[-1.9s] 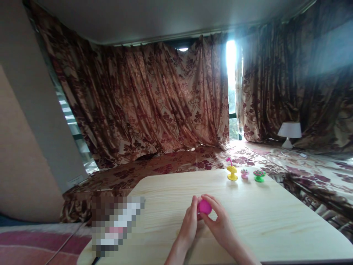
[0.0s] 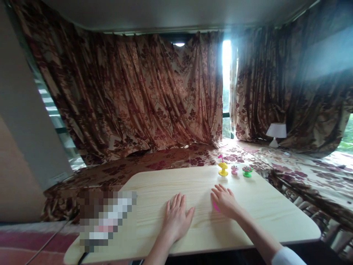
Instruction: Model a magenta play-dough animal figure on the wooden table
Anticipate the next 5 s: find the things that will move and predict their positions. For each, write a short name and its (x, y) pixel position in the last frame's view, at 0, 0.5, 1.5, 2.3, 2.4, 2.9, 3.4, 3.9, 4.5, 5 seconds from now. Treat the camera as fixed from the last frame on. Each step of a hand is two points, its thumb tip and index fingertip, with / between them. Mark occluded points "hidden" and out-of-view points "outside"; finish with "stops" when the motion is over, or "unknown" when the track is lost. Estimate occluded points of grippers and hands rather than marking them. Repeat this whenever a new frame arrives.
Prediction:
right hand: (212, 195)/(210, 191) (202, 192)/(203, 185) (211, 225)/(204, 209) (201, 209)/(196, 200) (202, 194)/(201, 189) (210, 221)/(204, 208) (216, 210)/(211, 198) (207, 191)/(208, 185) (200, 190)/(202, 186) (207, 220)/(201, 212)

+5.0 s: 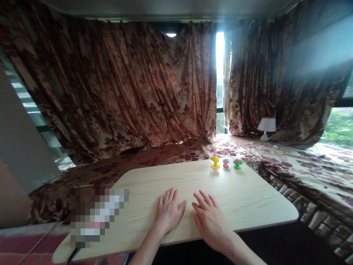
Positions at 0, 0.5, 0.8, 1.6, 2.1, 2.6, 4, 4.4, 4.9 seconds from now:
magenta play-dough lump: hidden (213, 205) hidden hidden hidden (216, 202) (221, 203) stops
right hand: (197, 210)/(192, 203) (212, 205)/(209, 192) (193, 199)/(192, 193) (193, 187)/(195, 178) (206, 214)/(199, 202) (216, 197)/(211, 191) (220, 197)/(215, 188) (197, 184)/(198, 179) (207, 213)/(199, 201)

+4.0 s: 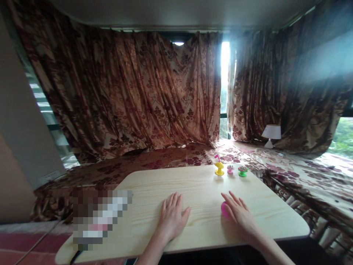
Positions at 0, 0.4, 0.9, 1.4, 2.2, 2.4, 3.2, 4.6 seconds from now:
magenta play-dough lump: (226, 211) (225, 211) (224, 211) (224, 211) (231, 215) (205, 206) (187, 210) (195, 219)
left hand: (188, 208)/(182, 195) (189, 207)/(183, 195) (189, 208)/(182, 196) (189, 208)/(182, 195) (191, 204)/(189, 195) (195, 201)/(197, 193) (183, 199)/(194, 207) (193, 209)/(198, 206)
right hand: (225, 204)/(219, 195) (201, 190)/(202, 184) (211, 221)/(204, 207) (222, 206)/(217, 196) (234, 221)/(227, 204) (211, 208)/(208, 198) (189, 219)/(189, 198) (198, 230)/(193, 208)

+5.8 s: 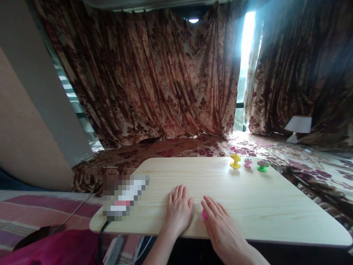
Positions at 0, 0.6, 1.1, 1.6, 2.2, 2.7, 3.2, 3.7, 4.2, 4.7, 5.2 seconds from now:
magenta play-dough lump: (205, 215) (204, 217) hidden hidden (200, 209) (202, 219) (203, 219) (204, 219) (205, 219) (200, 204) (197, 194)
right hand: (203, 214)/(198, 201) (204, 221)/(199, 203) (196, 187)/(196, 183) (197, 189)/(198, 181) (197, 209)/(198, 193) (199, 226)/(196, 206) (194, 188)/(194, 180) (193, 192)/(195, 183) (199, 233)/(197, 210) (197, 198)/(195, 188) (194, 183)/(196, 176)

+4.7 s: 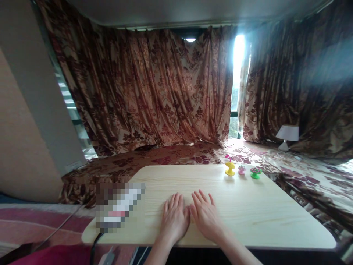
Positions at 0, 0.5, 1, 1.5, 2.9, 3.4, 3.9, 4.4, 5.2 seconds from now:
magenta play-dough lump: (197, 212) (194, 202) (201, 223) hidden (192, 201) (195, 211) (207, 213) (210, 208) (215, 202)
left hand: (187, 207)/(183, 197) (187, 206)/(183, 196) (186, 207)/(183, 196) (186, 207)/(183, 197) (186, 207)/(183, 196) (183, 201)/(182, 193) (204, 213)/(205, 200) (218, 192)/(213, 186) (221, 199)/(213, 187)
right hand: (194, 205)/(192, 196) (191, 191)/(193, 184) (198, 235)/(193, 215) (193, 206)/(192, 197) (189, 192)/(191, 184) (196, 216)/(194, 202) (225, 226)/(211, 208) (237, 207)/(233, 197) (237, 208)/(233, 200)

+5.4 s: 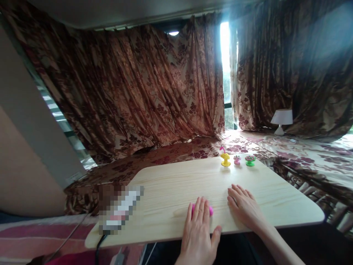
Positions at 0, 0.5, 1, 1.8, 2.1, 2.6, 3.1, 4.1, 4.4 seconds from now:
magenta play-dough lump: (203, 211) (206, 202) (209, 196) (209, 192) (210, 194) (206, 199) (202, 205) (209, 192) hidden
left hand: (218, 222)/(210, 199) (212, 184)/(206, 176) (214, 193)/(207, 181) (214, 190)/(206, 179) (214, 190)/(206, 179) (212, 184)/(205, 176) (216, 218)/(209, 197) (213, 191)/(209, 181) (213, 187)/(211, 179)

